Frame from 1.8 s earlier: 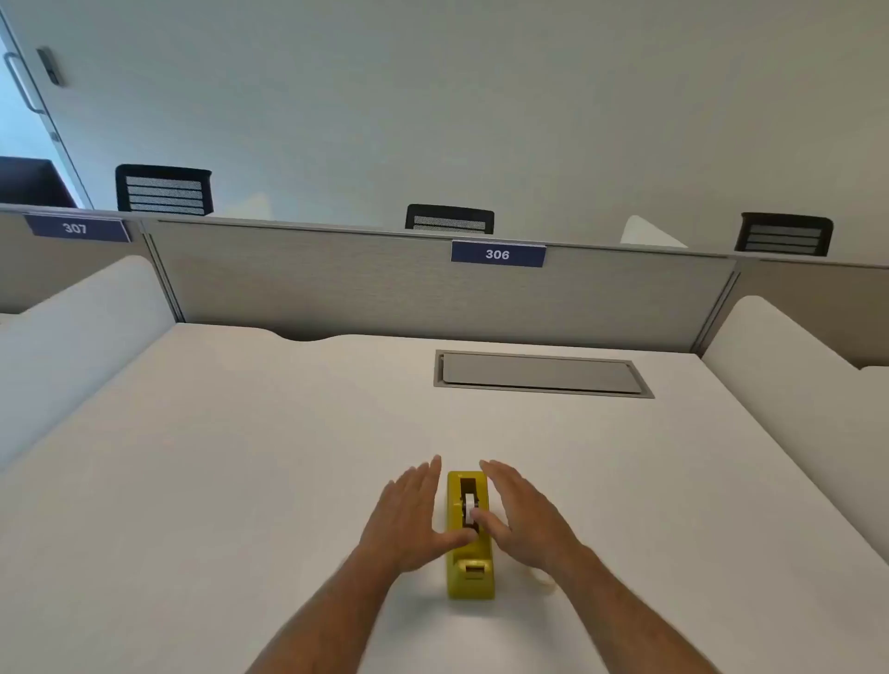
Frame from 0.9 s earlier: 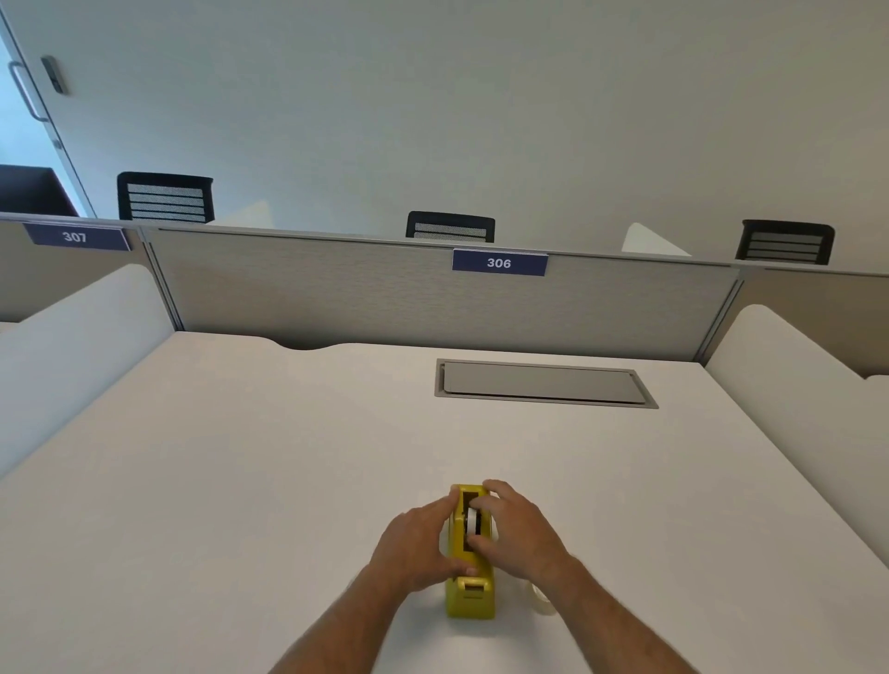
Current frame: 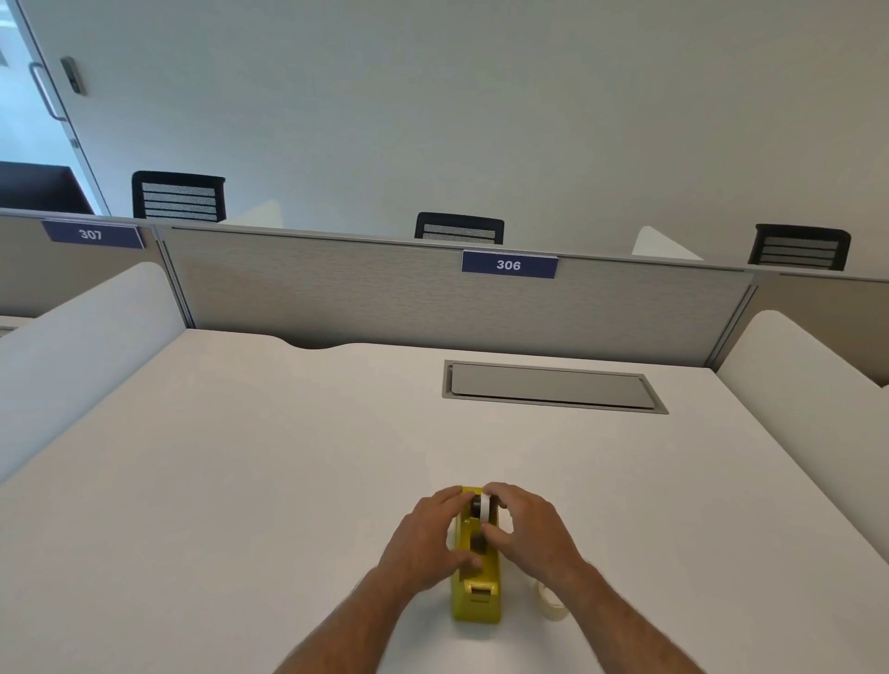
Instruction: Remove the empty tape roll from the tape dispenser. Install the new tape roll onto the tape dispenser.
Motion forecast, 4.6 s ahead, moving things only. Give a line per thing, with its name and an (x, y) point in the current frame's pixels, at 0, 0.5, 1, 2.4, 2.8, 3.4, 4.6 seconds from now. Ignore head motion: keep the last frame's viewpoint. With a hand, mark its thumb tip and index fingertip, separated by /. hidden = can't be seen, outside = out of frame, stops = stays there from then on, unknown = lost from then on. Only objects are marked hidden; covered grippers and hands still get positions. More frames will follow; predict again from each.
empty white tape roll: (485, 507) (483, 506) (488, 508) (489, 515) (492, 505) (537, 527) (543, 550)
left hand: (483, 558)/(475, 486) (467, 521)/(486, 490) (475, 526)/(493, 494) (477, 534)/(497, 498) (488, 523)/(500, 492) (478, 511)/(474, 483) (479, 521)/(476, 500)
right hand: (480, 521)/(480, 488) (478, 525)/(474, 492) (476, 526)/(489, 500) (497, 510)/(483, 502) (495, 502)/(487, 493) (543, 527)/(544, 525) (530, 603)/(542, 563)

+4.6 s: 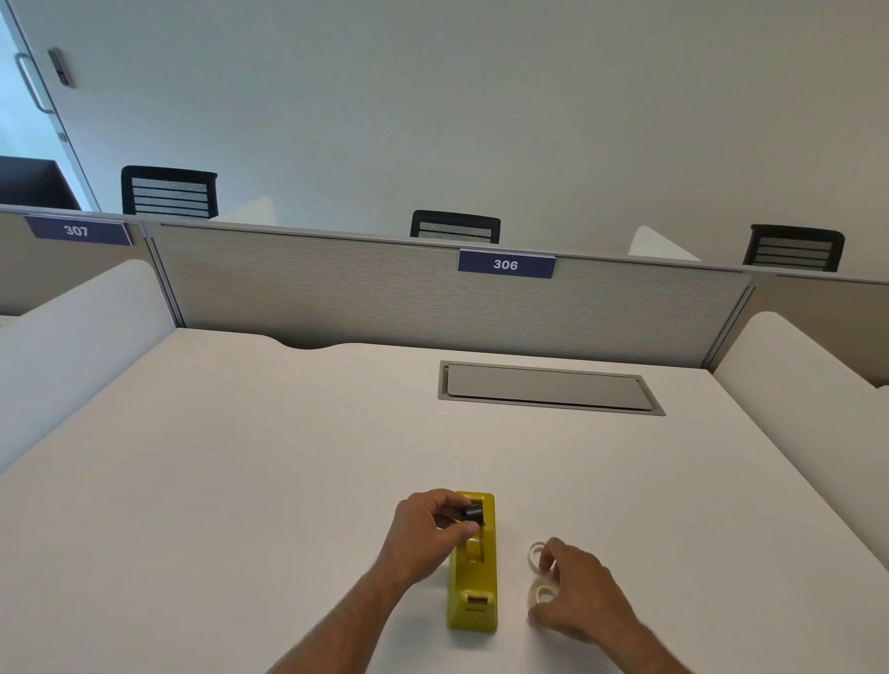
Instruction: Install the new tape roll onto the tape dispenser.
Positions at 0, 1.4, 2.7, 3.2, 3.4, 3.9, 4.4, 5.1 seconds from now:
full clear tape roll: (546, 599) (494, 517) (477, 521) stops
left hand: (476, 528)/(472, 506) (486, 529)/(491, 503) (471, 533)/(473, 498) (472, 524)/(473, 482) (473, 525)/(473, 477) (474, 527)/(458, 457) (475, 525)/(450, 450) (472, 537)/(476, 479)
right hand: (527, 612)/(539, 570) (485, 539)/(489, 498) (481, 521)/(476, 507) (486, 522)/(480, 501) (489, 527)/(482, 499) (489, 539)/(481, 510) (485, 536)/(480, 512) (485, 552)/(481, 522)

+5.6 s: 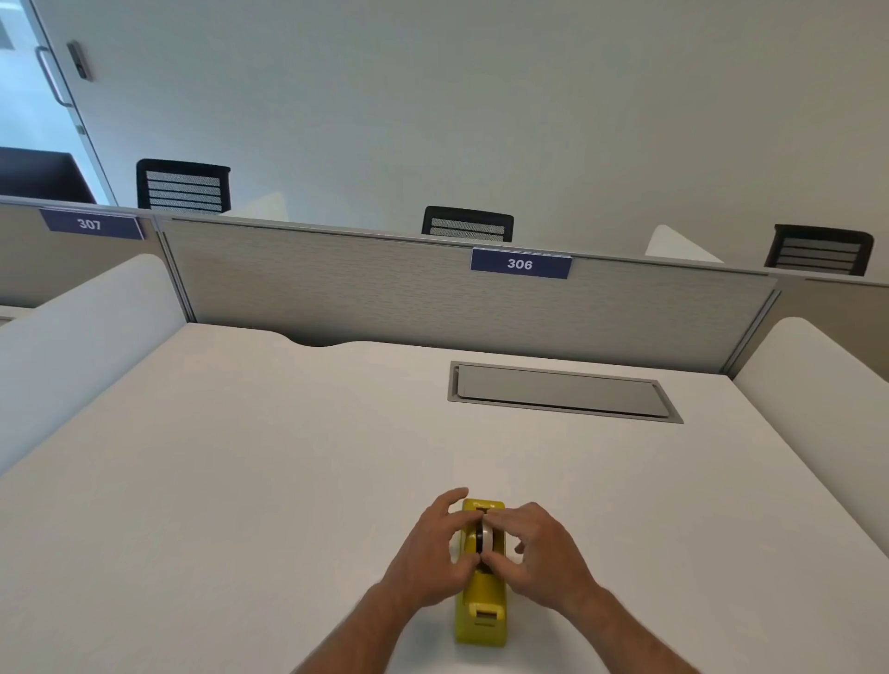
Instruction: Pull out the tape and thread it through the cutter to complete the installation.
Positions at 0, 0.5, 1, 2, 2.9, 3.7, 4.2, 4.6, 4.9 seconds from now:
left hand: (482, 551)/(487, 506) (487, 558)/(489, 510) (493, 562)/(489, 519) stops
right hand: (484, 556)/(478, 519) (482, 550)/(481, 536) (485, 551)/(482, 534) (487, 546)/(482, 534) (487, 533)/(482, 532) (487, 546)/(480, 533) (486, 550)/(483, 533) (489, 541)/(482, 536) (489, 537)/(485, 536)

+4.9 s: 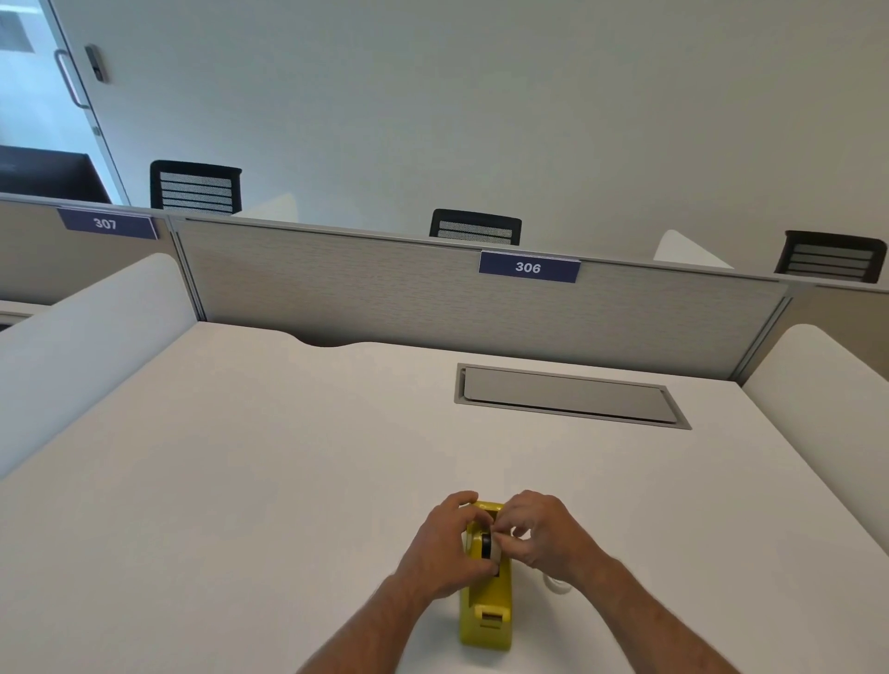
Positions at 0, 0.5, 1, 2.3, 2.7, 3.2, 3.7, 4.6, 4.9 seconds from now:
right hand: (495, 539)/(491, 538) (492, 557)/(490, 538) (493, 549)/(492, 543) stops

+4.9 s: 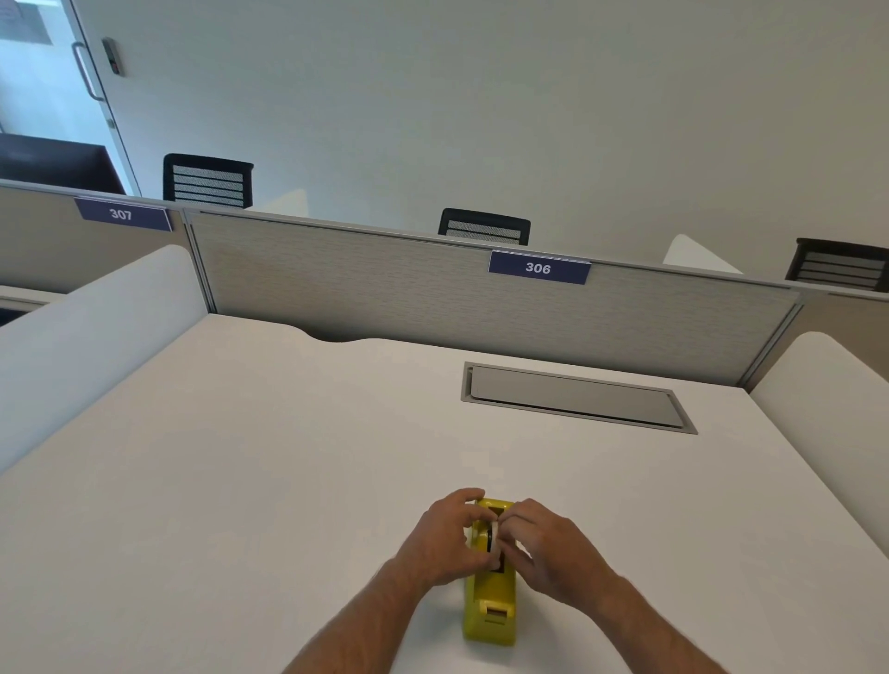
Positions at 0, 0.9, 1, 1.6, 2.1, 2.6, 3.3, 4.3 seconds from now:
left hand: (504, 561)/(499, 514) (495, 584)/(490, 497) stops
right hand: (502, 541)/(502, 541) (498, 540)/(503, 540) (497, 543)/(502, 543) (494, 563)/(500, 561) (493, 578)/(499, 575) (491, 604)/(496, 600) (497, 654)/(502, 640) (488, 657)/(487, 640)

